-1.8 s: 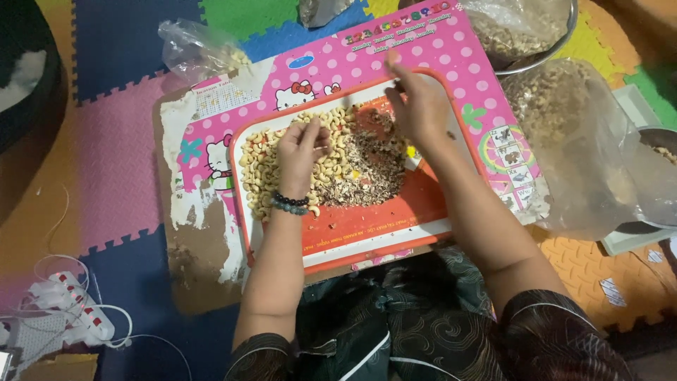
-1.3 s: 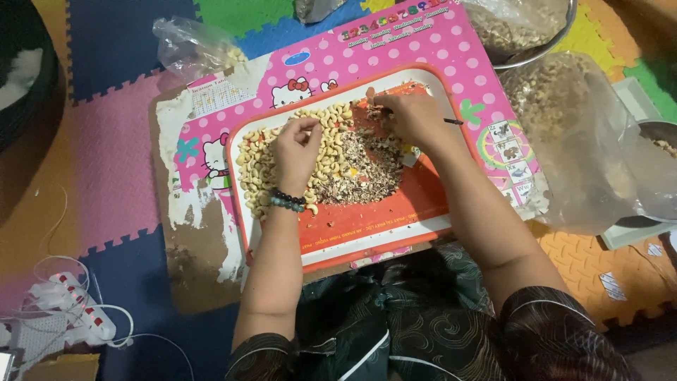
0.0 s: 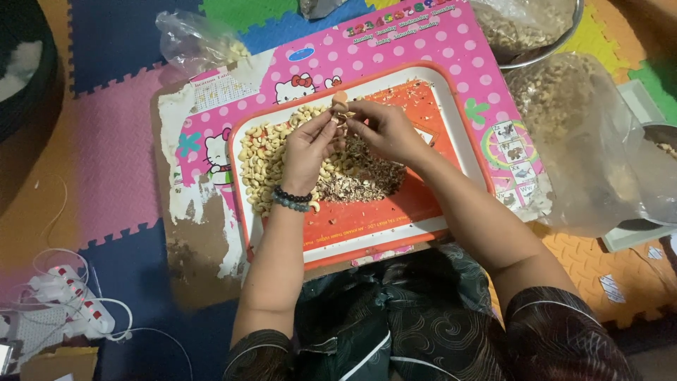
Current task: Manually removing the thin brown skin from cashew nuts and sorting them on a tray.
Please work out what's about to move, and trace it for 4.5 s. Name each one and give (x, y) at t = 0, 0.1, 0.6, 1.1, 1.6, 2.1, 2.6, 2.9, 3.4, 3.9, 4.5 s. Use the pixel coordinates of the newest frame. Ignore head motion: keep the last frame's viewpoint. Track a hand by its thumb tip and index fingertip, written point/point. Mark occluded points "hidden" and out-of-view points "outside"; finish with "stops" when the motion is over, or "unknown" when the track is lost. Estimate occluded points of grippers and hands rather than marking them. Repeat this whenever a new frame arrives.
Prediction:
small dark-handled peeling knife: (353, 117) (353, 117) (352, 118) (352, 119) (351, 120) (352, 118) (352, 122) (351, 120) (353, 118) (369, 106) (408, 86)
left hand: (333, 125)/(330, 112) (331, 124)/(330, 111) (333, 122)/(329, 110) (334, 121)/(332, 113) (331, 121)/(331, 114) (331, 121)/(335, 118) (327, 120)/(330, 118) (326, 120)/(322, 113) (335, 122)/(327, 113) (338, 125)/(328, 115) (321, 128)/(316, 117)
right hand: (352, 124)/(341, 108) (352, 124)/(341, 109) (347, 126)/(340, 109) (352, 120)/(339, 113) (349, 126)/(339, 113) (351, 117)/(340, 111) (355, 126)/(341, 113) (346, 126)/(337, 112) (346, 123)/(338, 109) (366, 109)/(359, 96) (401, 95)/(399, 64)

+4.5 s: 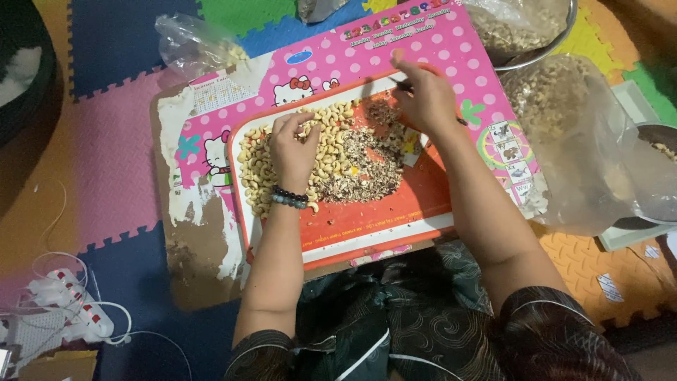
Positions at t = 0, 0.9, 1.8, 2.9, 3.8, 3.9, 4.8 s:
small dark-handled peeling knife: (405, 87) (368, 107) (372, 115) (359, 109) (348, 118) (348, 117) (347, 123)
left hand: (319, 129)/(314, 117) (334, 124)/(335, 117) (336, 130)/(337, 118) (331, 131)/(329, 119) (322, 120)/(320, 110) (322, 119)/(321, 110) (328, 123)/(325, 118)
right hand: (398, 95)/(395, 65) (346, 118)/(349, 87) (368, 129)/(359, 101) (349, 122)/(348, 93) (338, 123)/(331, 108) (338, 124)/(332, 107) (335, 126)/(333, 123)

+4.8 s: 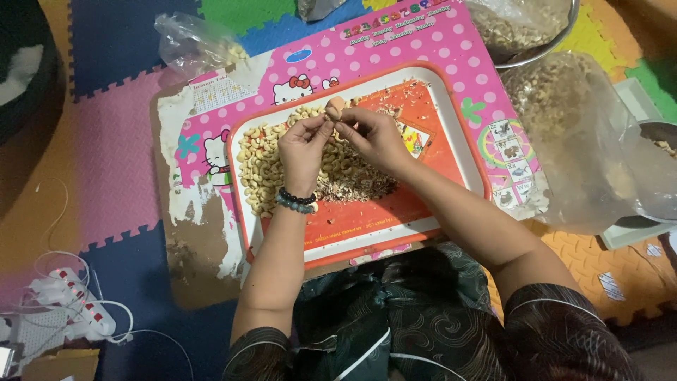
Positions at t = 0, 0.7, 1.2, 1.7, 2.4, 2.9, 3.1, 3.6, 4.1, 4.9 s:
small dark-handled peeling knife: (348, 123) (351, 122) (346, 120) (348, 126) (349, 118) (352, 116) (350, 117) (359, 109) (410, 90) (367, 101)
left hand: (329, 122)/(325, 117) (335, 122)/(336, 120) (325, 121)/(322, 114) (327, 121)/(324, 117) (321, 118)/(322, 111) (323, 120)/(329, 111) (323, 121)/(329, 112) (326, 120)/(335, 112) (319, 139)/(330, 121) (325, 119)/(326, 109)
right hand: (336, 126)/(333, 122) (338, 122)/(338, 121) (340, 127)/(333, 113) (339, 128)/(336, 125) (341, 122)/(335, 106) (343, 119)/(337, 109) (341, 122)/(336, 111) (349, 108)/(343, 100) (402, 103)/(403, 77) (354, 107)/(352, 81)

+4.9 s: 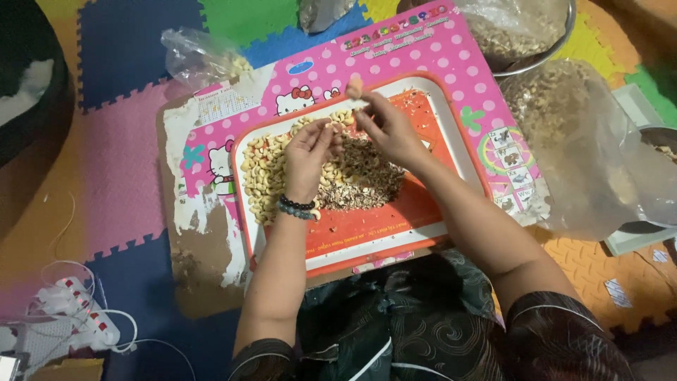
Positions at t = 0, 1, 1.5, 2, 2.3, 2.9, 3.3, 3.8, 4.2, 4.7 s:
small dark-handled peeling knife: (368, 110) (352, 134) stops
left hand: (327, 128)/(329, 118) (334, 132)/(330, 119) (331, 133)/(328, 118) (336, 135)/(332, 121) (336, 136)/(333, 124) (340, 138)/(336, 130) (335, 134)/(332, 125) (320, 128)/(325, 124) (330, 134)/(328, 120) (335, 136)/(331, 121)
right hand: (355, 116)/(353, 91) (347, 137)/(337, 131) (346, 137)/(338, 121) (344, 136)/(338, 119) (346, 138)/(340, 122) (352, 132)/(342, 126) (348, 136)/(342, 123) (345, 141)/(338, 128) (345, 137)/(340, 120) (346, 138)/(338, 121)

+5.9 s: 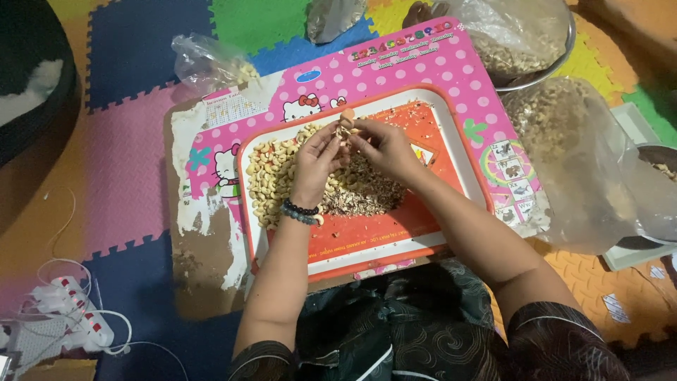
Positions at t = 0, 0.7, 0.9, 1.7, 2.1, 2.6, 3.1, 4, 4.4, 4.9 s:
small dark-handled peeling knife: (359, 132) (354, 136) (353, 137) (356, 135) (357, 134) (363, 129) (369, 124) (418, 120) (414, 119) (391, 111)
left hand: (337, 139)/(336, 124) (320, 128)/(331, 125) (320, 131)/(330, 130) (332, 133)/(339, 133) (337, 139)/(334, 122) (339, 139)/(339, 128) (336, 139)/(339, 125) (348, 151)/(352, 142) (404, 185)/(405, 180) (357, 152)/(363, 142)
right hand: (352, 139)/(347, 125) (346, 144)/(341, 130) (346, 146)/(340, 129) (353, 144)/(342, 133) (351, 143)/(343, 128) (357, 136)/(345, 131) (362, 126)/(360, 116) (417, 145)/(411, 115) (413, 137)/(408, 109) (378, 133)/(379, 105)

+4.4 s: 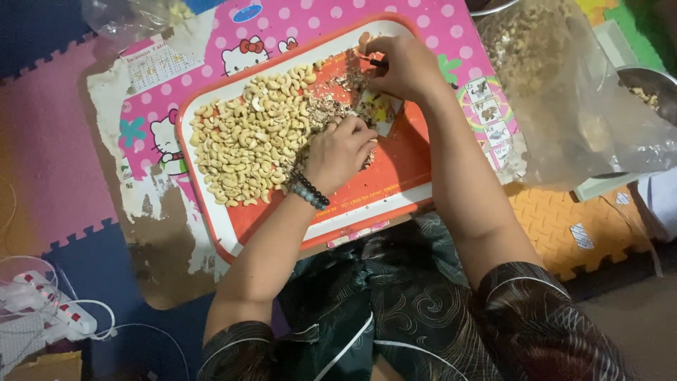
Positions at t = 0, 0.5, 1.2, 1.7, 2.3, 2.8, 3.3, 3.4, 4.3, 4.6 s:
small dark-handled peeling knife: (376, 62) (345, 56) (334, 65) (333, 67) (296, 88) (329, 96) (391, 28) (362, 46) (333, 76) (324, 86)
cashew nut: hidden hidden (294, 92) (286, 91) (276, 89) (220, 82) (270, 86) (284, 88) (295, 91) (296, 92)
left hand: (370, 141)/(371, 135) (311, 109)/(318, 96) (293, 101)/(289, 79) (322, 117)/(322, 95) (286, 107)/(283, 89) (216, 89)/(215, 71) (272, 97)/(267, 73) (284, 101)/(282, 76) (294, 99)/(296, 91) (297, 101)/(296, 89)
right hand: (376, 85)/(368, 50) (333, 85)/(331, 48) (318, 98)/(314, 47) (325, 73)/(312, 41) (298, 85)/(276, 63) (328, 120)/(307, 74) (369, 27)/outside (343, 55)/(338, 31) (311, 101)/(301, 90) (315, 90)/(308, 80)

